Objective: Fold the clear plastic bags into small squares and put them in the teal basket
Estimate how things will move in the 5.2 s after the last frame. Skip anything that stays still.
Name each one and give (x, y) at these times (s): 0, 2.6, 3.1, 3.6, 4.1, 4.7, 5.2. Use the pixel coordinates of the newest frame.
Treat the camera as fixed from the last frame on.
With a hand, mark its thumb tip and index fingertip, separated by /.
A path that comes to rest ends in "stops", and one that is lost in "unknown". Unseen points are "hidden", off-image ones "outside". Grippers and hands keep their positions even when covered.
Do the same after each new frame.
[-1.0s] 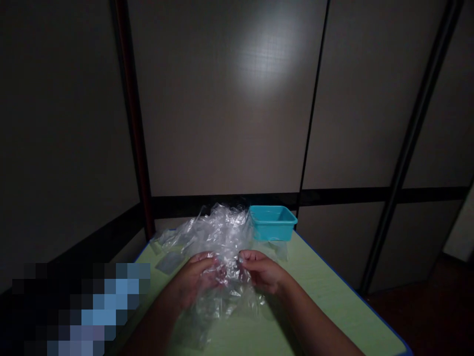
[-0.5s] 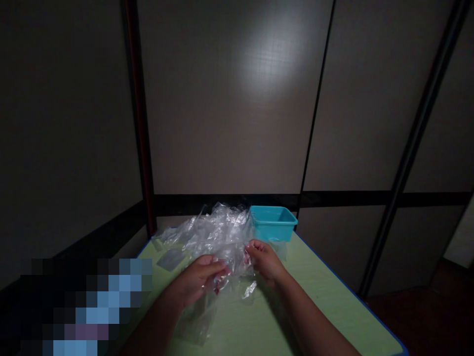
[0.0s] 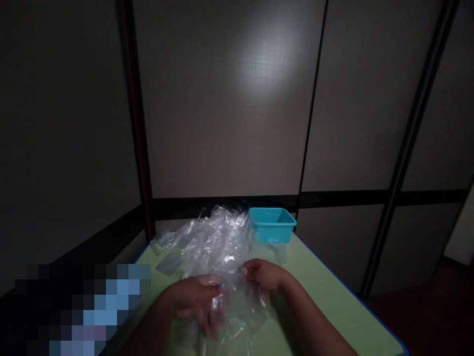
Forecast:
clear plastic glove-shaped bag: (231, 311) (230, 310) (217, 308) (218, 311) (226, 310) (230, 296) (224, 305)
right hand: (241, 265)/(237, 262) (236, 264)/(232, 262) (236, 272)/(235, 277) (239, 257)/(237, 254) (240, 262)/(238, 259) (242, 254)/(241, 251) (244, 254)/(245, 249)

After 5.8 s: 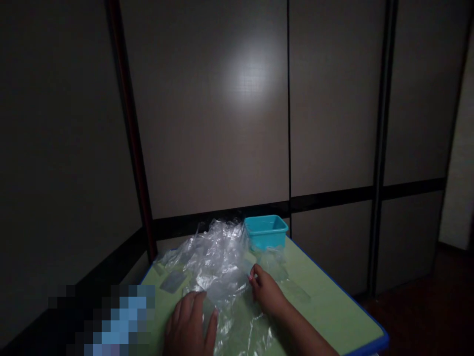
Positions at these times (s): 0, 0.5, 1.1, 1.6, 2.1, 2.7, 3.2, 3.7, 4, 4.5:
clear plastic glove-shaped bag: (233, 318) (232, 318) (230, 319) (226, 338) (230, 344) (231, 340) (223, 339) (219, 341) (224, 340) (218, 343)
left hand: (218, 313)/(212, 296) (224, 344)/(236, 314) outside/(225, 308) outside/(222, 336) outside/(223, 341) outside/(220, 325) outside unknown
right hand: (245, 280)/(246, 274) (242, 340)/(235, 300) (247, 345)/(237, 314) outside/(241, 310) outside/(243, 309) outside/(248, 313) outside/(240, 328) outside/(237, 354) outside/(237, 353) outside/(237, 354)

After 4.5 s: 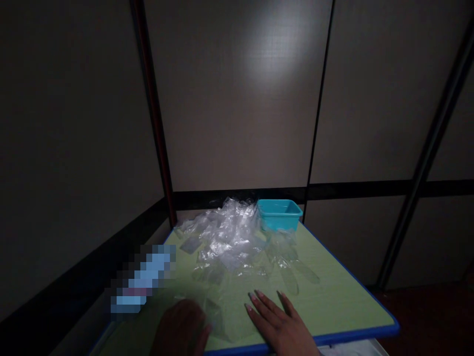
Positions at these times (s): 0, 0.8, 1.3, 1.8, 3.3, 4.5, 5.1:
clear plastic glove-shaped bag: (228, 297) (217, 301) (222, 301) (220, 300) (234, 286) (236, 292) (238, 291)
left hand: (205, 325)/(204, 314) (209, 326)/(202, 313) (210, 326)/(203, 309) (210, 324)/(205, 311) (222, 255)/(222, 248) (225, 255)/(220, 260) (224, 248)/(223, 265)
right hand: (257, 335)/(244, 308) outside/(217, 315) (209, 320)/(208, 310) (224, 299)/(221, 291) (243, 263)/(244, 254) (241, 269)/(241, 261) (242, 262)/(243, 257)

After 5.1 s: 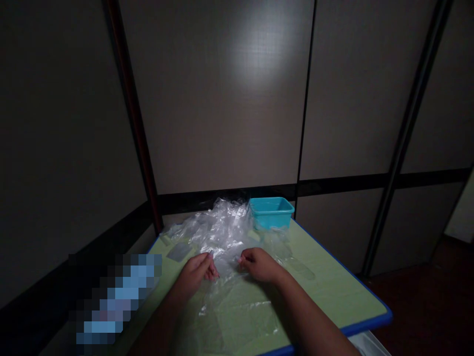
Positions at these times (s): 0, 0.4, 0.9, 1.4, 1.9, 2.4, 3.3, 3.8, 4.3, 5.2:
clear plastic glove-shaped bag: (233, 299) (235, 300) (235, 304) (237, 302) (238, 300) (236, 303) (220, 309) (214, 314) (223, 316) (233, 318)
left hand: (216, 253)/(215, 271) (225, 277)/(222, 281) (229, 293)/(226, 281) (230, 285)/(232, 271) (234, 301)/(237, 267) (218, 285)/(224, 265) (204, 321)/(214, 293) (178, 350)/(197, 331) (198, 355)/(220, 338) (205, 337)/(213, 322)
right hand: (236, 266)/(236, 259) (238, 265)/(237, 260) (229, 260)/(227, 259) (237, 254)/(236, 254) (238, 252)/(238, 252) (231, 267)/(230, 267) (235, 316)/(230, 280) (244, 345)/(229, 333) outside/(232, 346) (270, 335)/(260, 324)

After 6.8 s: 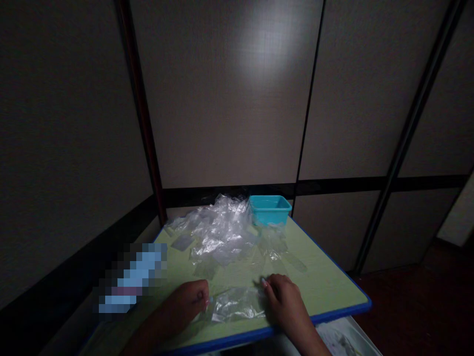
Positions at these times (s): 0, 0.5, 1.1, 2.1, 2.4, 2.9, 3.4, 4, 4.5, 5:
clear plastic glove-shaped bag: (233, 301) (235, 299) (242, 299) (241, 302) (238, 303) (236, 302) (234, 300) (230, 298) (230, 296) (240, 298)
left hand: (207, 300)/(203, 307) (209, 289)/(205, 296) (233, 302)/(242, 274) (225, 299)/(221, 298) (221, 312)/(213, 308) (215, 297)/(213, 297) (199, 320)/(191, 317) (195, 312)/(191, 320) (172, 290)/(181, 290) (243, 313)/(256, 293)
right hand: (267, 283)/(267, 293) (270, 286)/(268, 291) (276, 290)/(269, 290) (280, 292)/(265, 277) stops

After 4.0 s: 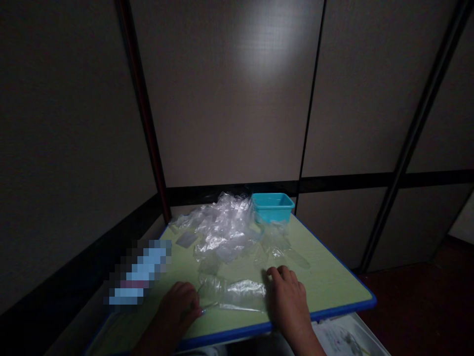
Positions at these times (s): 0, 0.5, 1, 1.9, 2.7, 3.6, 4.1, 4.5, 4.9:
clear plastic glove-shaped bag: (233, 293) (233, 292) (243, 293) (253, 299) (249, 297) (249, 294) (249, 293) (251, 294) (255, 296)
left hand: (199, 306)/(196, 314) (177, 284)/(185, 285) (245, 307)/(258, 289) (240, 311)/(256, 291) (234, 286)/(239, 281) (234, 284)/(235, 288) (238, 282)/(236, 286) (237, 280)/(236, 285) (251, 297)/(270, 286)
right hand: (282, 289)/(268, 276) (281, 288)/(268, 277) (281, 288)/(267, 276) (276, 323)/(270, 301) (280, 283)/(279, 288) (282, 282)/(278, 287) (285, 284)/(279, 287) (288, 286)/(280, 283) (286, 284)/(280, 282)

